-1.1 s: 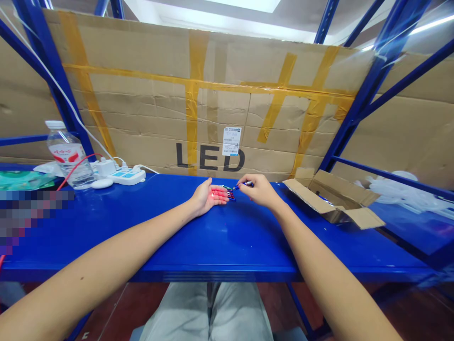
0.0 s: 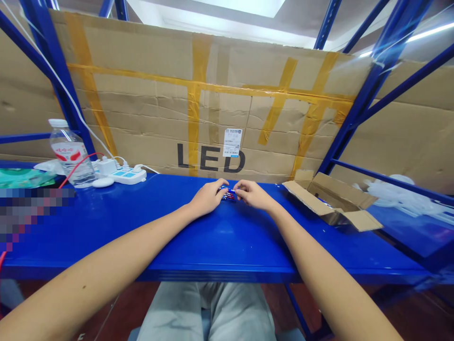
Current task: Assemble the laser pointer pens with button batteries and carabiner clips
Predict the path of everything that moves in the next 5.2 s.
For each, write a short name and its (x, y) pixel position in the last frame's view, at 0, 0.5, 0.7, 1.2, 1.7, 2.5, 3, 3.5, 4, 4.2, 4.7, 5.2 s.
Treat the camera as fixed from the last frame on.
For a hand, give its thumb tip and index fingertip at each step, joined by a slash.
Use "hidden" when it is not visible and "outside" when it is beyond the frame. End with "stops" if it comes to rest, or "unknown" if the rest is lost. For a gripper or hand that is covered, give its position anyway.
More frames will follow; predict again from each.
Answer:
blue laser pointer pen: (228, 189) (226, 183) (224, 181) (218, 180) stops
left hand: (229, 192)/(230, 188) (221, 186)/(223, 183) (218, 181)/(222, 181) (213, 180)/(212, 180) (214, 183)/(214, 185) (197, 180)/(196, 180) (196, 183)/(196, 182) (197, 184)/(197, 183) (198, 179)/(204, 178) (219, 179)/(214, 182) (222, 198)/(221, 199) (225, 197)/(223, 200)
right hand: (235, 192)/(234, 193) (238, 186)/(237, 187) (236, 186)/(235, 187) (228, 181)/(227, 183) (228, 187)/(227, 188) (246, 184)/(244, 182) (249, 191)/(246, 190) (247, 192)/(246, 191) (249, 184)/(245, 184) (242, 181)/(239, 184) (230, 195)/(235, 201) (231, 201)/(229, 201)

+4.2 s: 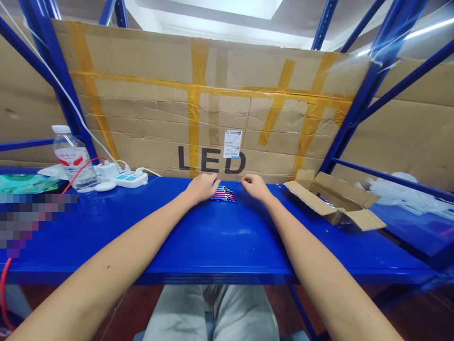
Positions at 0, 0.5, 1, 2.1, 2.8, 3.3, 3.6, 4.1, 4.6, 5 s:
blue laser pointer pen body: (219, 200) (225, 199) (227, 197) (200, 193) (223, 177) (225, 184) (225, 192) (225, 195) (222, 197) (218, 195)
blue end cap with carabiner clip: (232, 200) (231, 199) (231, 198) hidden hidden (232, 184) (230, 192) stops
left hand: (219, 181)/(215, 183) (223, 200)/(222, 201) (226, 198)/(224, 202) (193, 155)/(211, 157) (211, 164)/(212, 164) (227, 186)/(226, 187) (226, 195)/(227, 194) (220, 206)/(219, 205) (217, 205)/(216, 203) (216, 201)/(217, 201)
right hand: (243, 182)/(239, 185) (231, 196)/(236, 202) (232, 202)/(230, 203) (206, 198)/(207, 202) (228, 180)/(230, 185) (225, 185)/(227, 188) (226, 193)/(228, 197) (231, 195)/(234, 198) (230, 197)/(232, 199) (230, 193)/(229, 193)

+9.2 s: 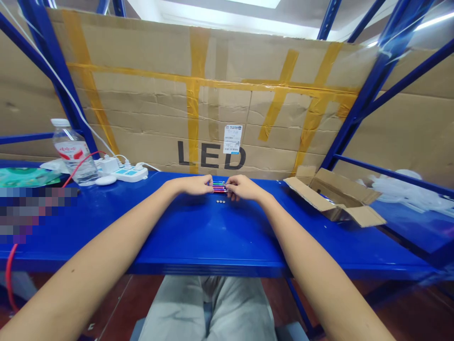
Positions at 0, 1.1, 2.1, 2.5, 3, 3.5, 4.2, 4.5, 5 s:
blue laser pointer pen body: (211, 190) (204, 199) (208, 205) (212, 207) stops
left hand: (213, 191)/(211, 190) (204, 196)/(208, 197) (211, 199)/(211, 200) (212, 201)/(212, 202) (212, 201)/(213, 203) (212, 200)/(212, 202) (215, 198)/(224, 203) (214, 199)/(223, 206) (216, 201)/(223, 208)
right hand: (226, 187)/(227, 190) (226, 188)/(229, 192) (226, 189)/(229, 193) (225, 189)/(229, 193) (226, 190)/(228, 194) (227, 189)/(229, 193) (226, 193)/(226, 196) (226, 197)/(225, 199) (227, 198)/(226, 200)

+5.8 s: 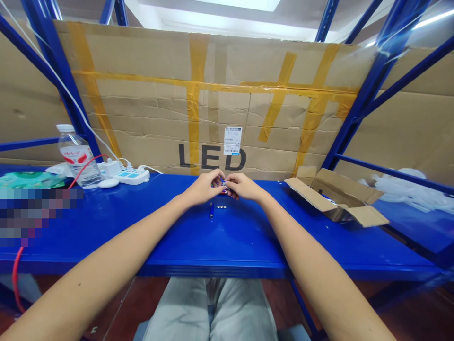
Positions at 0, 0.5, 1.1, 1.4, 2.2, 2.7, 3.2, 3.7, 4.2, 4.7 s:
blue end cap with carabiner clip: (224, 183) (222, 182) (224, 182) (224, 182) (226, 182) (232, 194) (232, 199) stops
left hand: (224, 187)/(225, 181) (221, 185)/(222, 184) (221, 184)/(223, 184) (219, 185)/(224, 183) (223, 186)/(226, 183) (217, 181)/(217, 179) (211, 192)/(209, 190) (208, 197)/(208, 198) (208, 198)/(208, 198) (214, 200)/(210, 199)
right hand: (225, 184)/(227, 188) (224, 188)/(222, 190) (227, 184)/(220, 186) (227, 183)/(221, 185) (225, 182)/(223, 185) (235, 203)/(232, 203) (236, 207)/(232, 205) stops

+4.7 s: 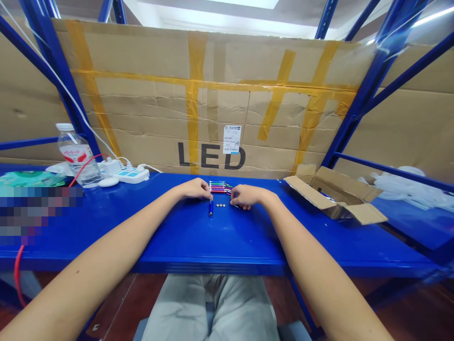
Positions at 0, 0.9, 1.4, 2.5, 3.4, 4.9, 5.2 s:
blue end cap with carabiner clip: (232, 198) (235, 205) (233, 209) stops
red laser pointer pen: (219, 192) (219, 192) (219, 192) (221, 192) (225, 180) stops
left hand: (214, 198)/(209, 198) (213, 196)/(209, 197) (215, 187)/(214, 190) (216, 192)/(218, 192) (224, 182)/(225, 182) (222, 182)/(224, 168) (222, 182)/(223, 183)
right hand: (232, 205)/(233, 204) (235, 208)/(238, 205) (234, 212)/(235, 210) (238, 210)/(237, 209) (227, 186)/(227, 178) (228, 181)/(231, 188) (228, 182)/(230, 188)

